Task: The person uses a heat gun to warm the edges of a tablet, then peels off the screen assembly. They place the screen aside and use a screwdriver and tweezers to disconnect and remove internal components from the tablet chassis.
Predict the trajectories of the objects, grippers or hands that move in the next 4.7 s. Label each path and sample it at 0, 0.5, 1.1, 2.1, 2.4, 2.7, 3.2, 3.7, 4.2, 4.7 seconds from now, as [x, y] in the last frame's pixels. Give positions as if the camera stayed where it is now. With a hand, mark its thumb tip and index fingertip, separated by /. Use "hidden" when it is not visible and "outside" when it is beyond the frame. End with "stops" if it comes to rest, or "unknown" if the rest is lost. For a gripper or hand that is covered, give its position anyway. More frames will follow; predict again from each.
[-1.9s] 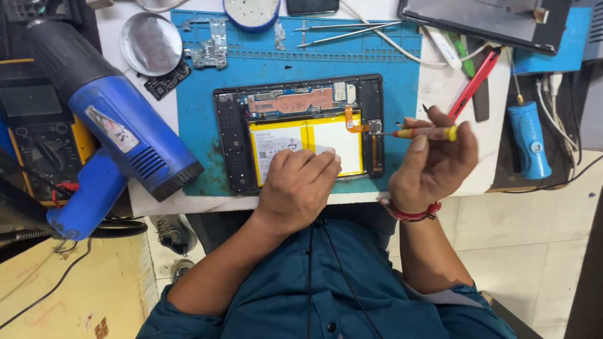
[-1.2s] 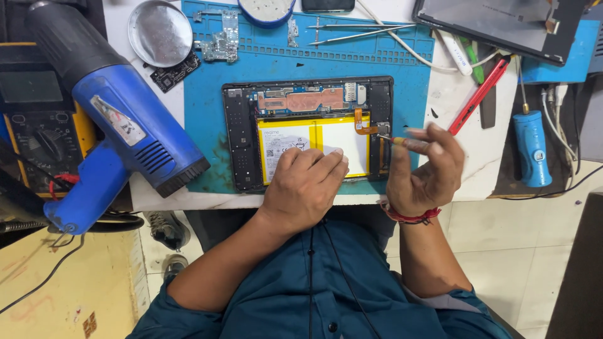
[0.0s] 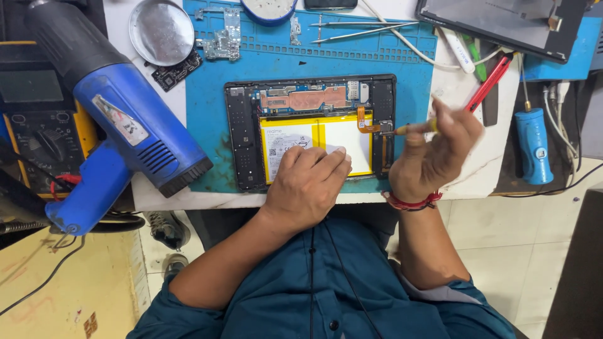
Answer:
yellow-handled screwdriver: [419, 128] [417, 134] [425, 123] [464, 96] [528, 100] [453, 71] outside hidden hidden hidden
red precision screwdriver: hidden [466, 101] [466, 101] [458, 86] [512, 77] [433, 53] [465, 33] [499, 11] [442, 122] [432, 121]
left hand: [339, 177]/[346, 158] [339, 177]/[347, 160] [346, 173]/[350, 157] [307, 133]/[309, 117] [281, 108]/[279, 99] [279, 73]/[275, 67] [307, 150]/[302, 141] [331, 181]/[321, 165] [332, 177]/[321, 160] [332, 175]/[321, 158]
right hand: [428, 135]/[446, 118] [424, 136]/[449, 124] [435, 131]/[463, 114] [468, 105]/[467, 85] [493, 88]/[493, 78] [426, 73]/[429, 62] [414, 26]/[419, 18] [480, 31]/[502, 21] [436, 121]/[493, 115] [416, 120]/[460, 112]

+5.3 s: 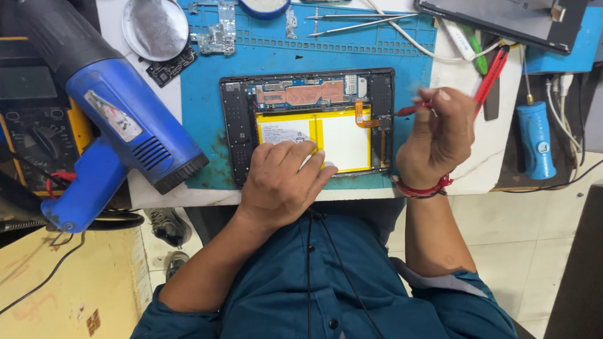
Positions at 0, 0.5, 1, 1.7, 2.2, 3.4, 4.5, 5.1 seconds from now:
red precision screwdriver: [415, 109] [422, 107] [421, 108] [430, 128] [429, 131] [418, 123] [425, 120] [453, 117]
left hand: [331, 171]/[319, 156] [345, 162]/[336, 148] [351, 158]/[347, 142] [348, 162]/[347, 151] [349, 161]/[348, 150] [348, 162]/[348, 150] [348, 162]/[348, 150] [356, 162]/[350, 150]
right hand: [423, 110]/[438, 93] [437, 114]/[452, 90] [439, 111]/[473, 92] [440, 135]/[472, 118] [440, 137]/[473, 122] [432, 125]/[443, 108] [431, 125]/[455, 106] [437, 129]/[464, 108]

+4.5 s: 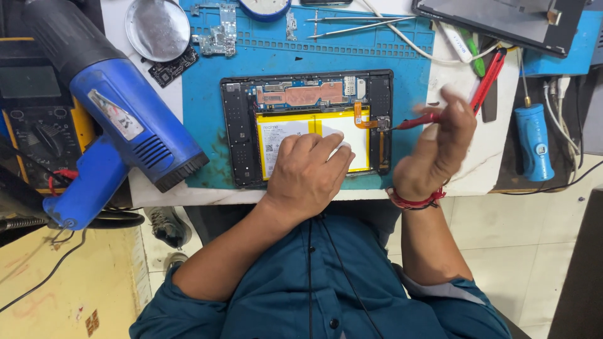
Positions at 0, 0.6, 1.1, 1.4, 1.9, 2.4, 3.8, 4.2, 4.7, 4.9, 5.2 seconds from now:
red precision screwdriver: [424, 120] [452, 117] [403, 129] [407, 126] [406, 126] [402, 128] [447, 65] [419, 120] [340, 67] [280, 41] [436, 34]
small square metal bracket: [383, 122] [383, 122] [380, 126] [382, 124] [381, 123] [382, 124] [265, 52] stops
left hand: [348, 161]/[347, 149] [356, 161]/[350, 149] [375, 160]/[376, 122] [376, 155]/[374, 122] [378, 154]/[373, 119] [379, 154]/[376, 122] [295, 183]/[289, 169] [298, 183]/[296, 171] [299, 186]/[300, 176] stops
right hand: [430, 125]/[454, 105] [436, 129]/[463, 108] [385, 139]/[389, 116] [385, 137]/[390, 114] [382, 135]/[389, 115] [379, 134]/[383, 113] [411, 73]/[417, 67] [391, 123]/[405, 112] [321, 81]/[335, 71] [281, 56]/[282, 43] [404, 50]/[403, 42]

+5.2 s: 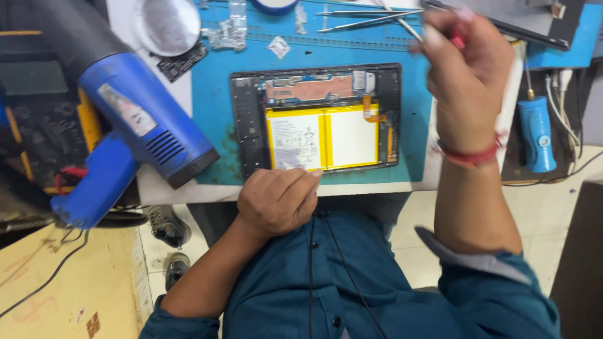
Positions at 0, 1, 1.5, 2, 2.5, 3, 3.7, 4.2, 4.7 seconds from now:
opened tablet chassis with yellow-edged battery: [317, 119] [317, 119] [317, 119] [316, 124] [316, 125] [316, 123] [320, 129] [325, 141] [327, 140]
red precision screwdriver: [460, 30] [402, 108] [421, 109] [463, 132] [450, 115] [454, 105] [460, 90] stops
metal tweezers: [367, 18] [367, 18] [367, 18] [367, 18] [367, 18] [366, 21] [475, 122] [413, 165] [394, 168]
left hand: [313, 182]/[316, 173] [350, 183]/[352, 169] [352, 181]/[354, 163] [384, 175]/[373, 116] [381, 166]/[371, 92] [382, 170]/[372, 86] [367, 180]/[360, 88] [371, 180]/[341, 92] [371, 178]/[343, 94]
right hand: [425, 47]/[423, 38] [385, 127]/[395, 118] [399, 120]/[401, 122] [475, 127]/[452, 127] [442, 116]/[443, 119] [414, 38]/[417, 17] [474, 115]/[483, 115] [393, 151]/[409, 132] [382, 146]/[393, 129]

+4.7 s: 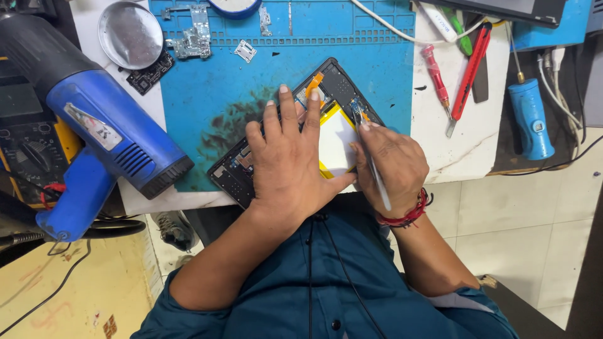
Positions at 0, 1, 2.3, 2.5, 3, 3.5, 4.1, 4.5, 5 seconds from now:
opened tablet chassis with yellow-edged battery: [301, 141] [301, 137] [300, 142] [300, 139] [300, 140] [303, 150] [314, 135] [325, 132] [336, 130]
metal tweezers: [372, 165] [371, 170] [396, 122] [378, 114] [412, 115] [378, 188] [410, 81] [467, 142] [395, 107]
left hand: [349, 177]/[309, 93] [343, 180]/[309, 93] [347, 184]/[316, 89] [346, 183]/[313, 89] [346, 186]/[313, 90] [307, 179]/[256, 118] [306, 225]/[271, 165] [312, 206]/[313, 198] [342, 180]/[332, 136]
right hand: [356, 143]/[364, 126] [367, 150]/[358, 124] [387, 122]/[389, 111] [368, 123]/[373, 110] [397, 139]/[397, 133] [371, 190]/[364, 173] [409, 77]/[379, 83] [502, 117]/[447, 124] [428, 129]/[404, 103]

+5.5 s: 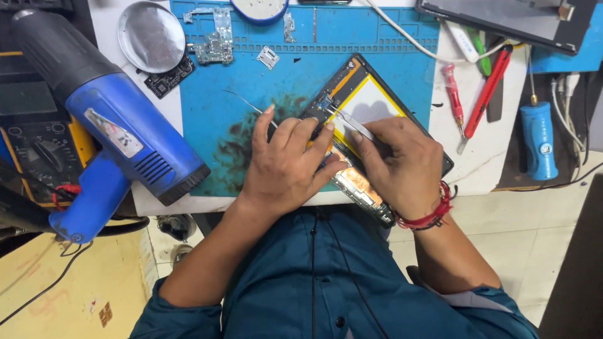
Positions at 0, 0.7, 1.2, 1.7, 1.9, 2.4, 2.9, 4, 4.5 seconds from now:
opened tablet chassis with yellow-edged battery: [369, 138] [369, 137] [369, 137] [369, 137] [369, 137] [369, 137] [373, 140] [426, 82] [421, 88]
metal tweezers: [356, 125] [354, 120] [358, 122] [354, 122] [356, 123] [367, 126] [359, 202] [410, 132] [409, 193]
small black module with blue circuit board and white wire: [318, 109] [318, 109] [318, 109] [318, 109] [318, 109] [317, 107] [271, 141] [295, 166] [299, 158]
left hand: [343, 165]/[328, 128] [338, 156]/[324, 118] [340, 157]/[326, 119] [339, 155]/[324, 114] [340, 156]/[325, 114] [342, 160]/[327, 110] [291, 129]/[287, 115] [295, 177]/[302, 148] [310, 163]/[302, 135]
right hand: [357, 135]/[363, 127] [361, 133]/[368, 125] [358, 131]/[366, 126] [354, 131]/[360, 122] [357, 131]/[363, 123] [368, 135]/[374, 126] [345, 211]/[358, 181] [409, 161]/[417, 132] [371, 196]/[375, 160]

